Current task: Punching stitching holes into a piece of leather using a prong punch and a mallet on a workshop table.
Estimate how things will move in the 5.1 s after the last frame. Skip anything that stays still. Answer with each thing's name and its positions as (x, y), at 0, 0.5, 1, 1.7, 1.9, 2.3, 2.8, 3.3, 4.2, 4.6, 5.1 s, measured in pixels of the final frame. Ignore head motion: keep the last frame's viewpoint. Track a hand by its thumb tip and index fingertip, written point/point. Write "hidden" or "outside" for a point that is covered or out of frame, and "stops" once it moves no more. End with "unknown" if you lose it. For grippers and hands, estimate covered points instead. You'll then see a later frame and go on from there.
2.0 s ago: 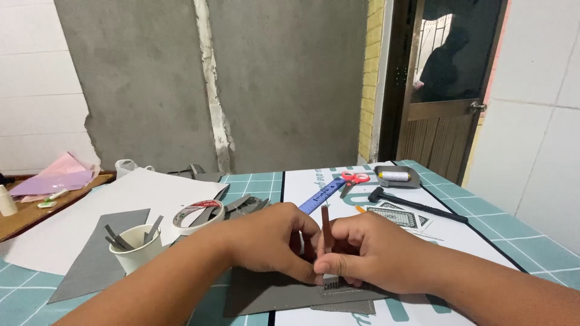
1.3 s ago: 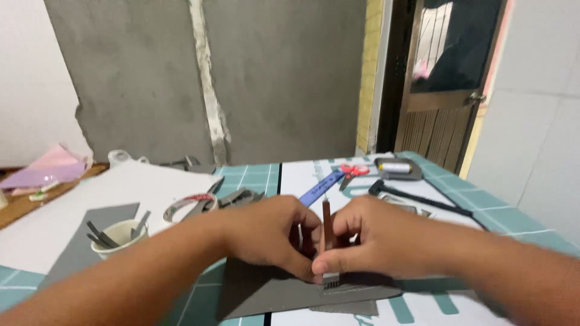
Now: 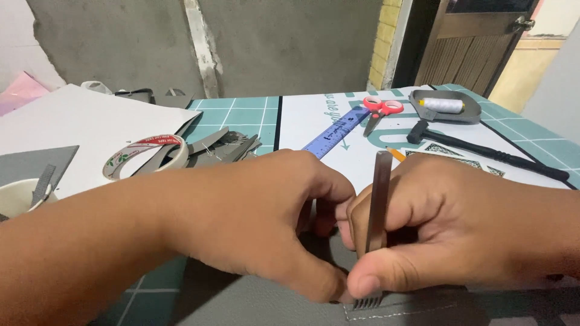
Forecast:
metal prong punch: (376, 226) (375, 236) (363, 239) (383, 244) (390, 246) (366, 258) (373, 253) (371, 265) (367, 254) (370, 253) (363, 250)
gray leather piece with stitched pocket: (313, 306) (312, 310) (311, 311) (310, 312) (308, 312) (308, 314) (309, 315) (330, 298) (330, 298) (330, 298) (322, 294)
left hand: (338, 291)/(327, 256) (338, 300)/(329, 262) (335, 302)/(341, 271) (342, 307)/(344, 266) (342, 307)/(344, 268) (337, 304)/(321, 269) (338, 304)/(336, 269) (404, 208)/(392, 182) (389, 241)/(342, 238) (393, 252)/(344, 250) (382, 243)/(330, 241)
right hand: (354, 291)/(389, 287) (349, 306)/(391, 292) (344, 302)/(391, 287) (355, 305)/(370, 311) (358, 307)/(381, 313) (341, 320)/(396, 295) (346, 311)/(368, 315) (354, 320)/(379, 298) (383, 283)/(376, 297) (387, 163)/(370, 176) (375, 276)/(384, 266)

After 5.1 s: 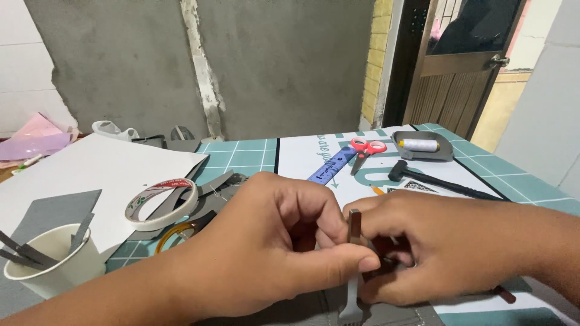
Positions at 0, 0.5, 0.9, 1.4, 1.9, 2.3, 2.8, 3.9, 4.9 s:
metal prong punch: (353, 267) (346, 265) (350, 270) (353, 276) (350, 271) (297, 195) (316, 234) (314, 219) (313, 221)
gray leather piece with stitched pocket: (317, 308) (312, 306) (312, 325) outside outside outside outside outside outside
left hand: (369, 261)/(324, 259) (362, 250)/(316, 251) (370, 257)/(323, 254) (372, 258)/(332, 259) (367, 256)/(333, 252) (300, 153)/(305, 180) (342, 310)/(301, 278) (344, 313)/(298, 252) (348, 312)/(297, 254)
right hand: (367, 291)/(376, 282) (369, 296)/(350, 307) (361, 286)/(370, 293) (360, 301)/(376, 299) (380, 319)/(370, 294) (385, 322)/(387, 305) (390, 311)/(361, 261) (388, 309)/(400, 264) (390, 284)/(379, 273)

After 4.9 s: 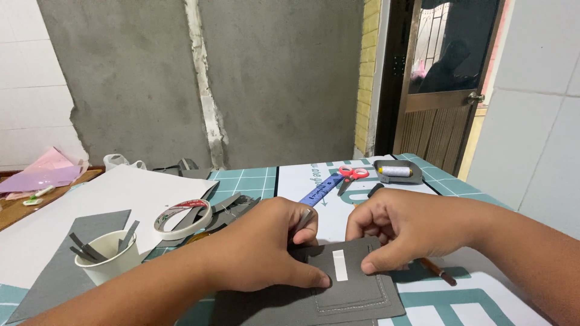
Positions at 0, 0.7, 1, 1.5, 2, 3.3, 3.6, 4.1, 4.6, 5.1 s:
metal prong punch: (303, 220) (304, 221) (306, 222) (304, 221) (303, 219) (312, 236) (303, 240) (290, 209) (317, 240) (316, 247)
left hand: (329, 286)/(291, 243) (329, 285)/(293, 244) (328, 286)/(293, 244) (331, 282)/(293, 243) (327, 267)/(288, 240) (314, 271)/(296, 256) (324, 291)/(279, 259) (290, 191)/(290, 202) (307, 217)/(323, 228) (305, 228)/(320, 239)
right hand: (360, 268)/(354, 264) (364, 269)/(358, 259) (365, 267)/(363, 259) (364, 265)/(366, 256) (366, 265)/(368, 252) (366, 271)/(347, 254) (335, 282)/(351, 282) (332, 293)/(348, 282) (335, 292)/(341, 281) (342, 294)/(337, 281)

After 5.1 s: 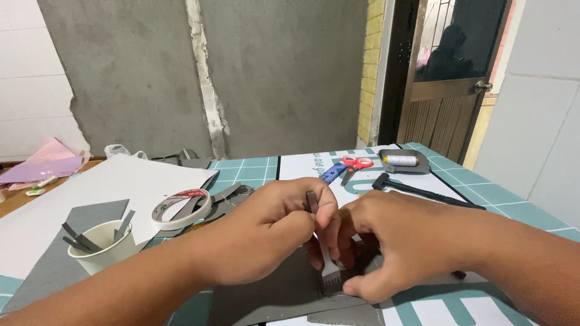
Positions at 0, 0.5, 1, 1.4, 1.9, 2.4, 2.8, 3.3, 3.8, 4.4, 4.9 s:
metal prong punch: (322, 238) (323, 242) (332, 248) (333, 247) (339, 265) (337, 290) (343, 295) (339, 264) (340, 259) (340, 258) (341, 263)
gray leather piece with stitched pocket: (305, 281) (307, 280) (307, 287) (308, 287) (308, 287) (308, 287) (308, 287) outside outside stops
left hand: (310, 218)/(326, 230) (316, 221)/(328, 235) (321, 238)/(365, 259) (333, 240)/(370, 224) (329, 262)/(334, 243) (344, 284)/(314, 296) (325, 280)/(316, 306) (322, 313)/(318, 299) (320, 315)/(323, 297) (321, 317)/(322, 295) (322, 307)/(320, 294)
right hand: (348, 288)/(343, 274) (349, 290)/(341, 274) (339, 282)/(344, 276) (339, 281)/(351, 276) (344, 305)/(353, 308) outside outside (333, 298)/(335, 302) (332, 291)/(336, 298) (335, 287)/(338, 295) (335, 296)/(334, 300)

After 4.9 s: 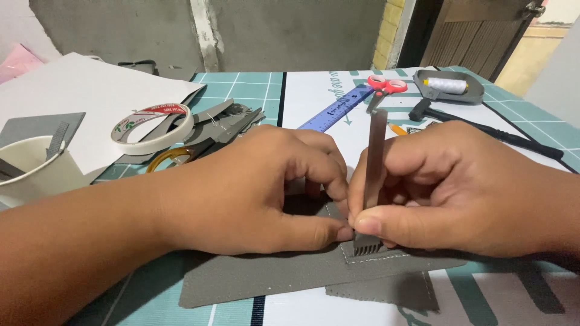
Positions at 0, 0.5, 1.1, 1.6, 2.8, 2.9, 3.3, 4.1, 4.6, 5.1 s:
metal prong punch: (372, 183) (372, 183) (369, 186) (371, 183) (364, 197) (355, 198) (372, 187) (370, 183) (356, 181) (355, 192)
left hand: (344, 238)/(340, 221) (341, 238)/(345, 224) (343, 250)/(338, 219) (340, 249)/(338, 221) (338, 245)/(333, 220) (336, 245)/(337, 223) (336, 245)/(332, 218) (336, 244)/(332, 217) (323, 155)/(350, 172) (388, 191)/(356, 199)
right hand: (360, 224)/(357, 229) (361, 229)/(353, 234) (356, 228)/(349, 242) (359, 222)/(353, 235) (347, 236)/(370, 250) (346, 238)/(377, 249) (358, 231)/(345, 242) (357, 220)/(346, 236) (345, 222)/(348, 237) (355, 228)/(342, 232)

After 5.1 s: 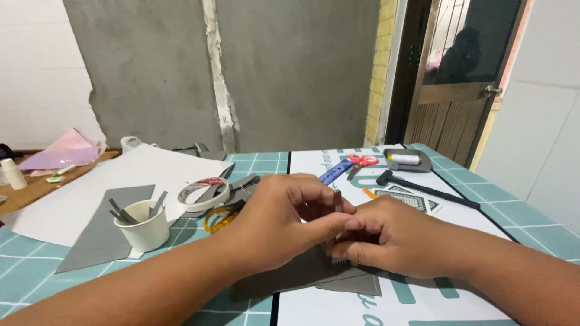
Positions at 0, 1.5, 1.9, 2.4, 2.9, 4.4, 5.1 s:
metal prong punch: (338, 226) (343, 212) (340, 205) (330, 195) (330, 194) (343, 183) (343, 180)
gray leather piece with stitched pocket: (304, 269) (304, 269) (316, 253) (306, 242) (307, 240) (316, 221) (317, 220)
small gray leather scrap: (351, 282) (351, 282) (351, 275) (346, 265) (357, 269) stops
black mallet: (426, 190) (426, 190) (426, 190) (426, 190) hidden (427, 176) (434, 100)
left hand: (354, 223)/(337, 229) (356, 212)/(342, 219) (351, 209)/(335, 211) (341, 200)/(325, 203) (335, 202)/(331, 196) (352, 186)/(343, 196) (353, 187)/(343, 198)
right hand: (341, 254)/(333, 257) (385, 167)/(412, 182) (377, 292)/(402, 252) (363, 266)/(390, 248) (381, 262)/(365, 211) (457, 188)/(466, 198) (469, 114)/(449, 129)

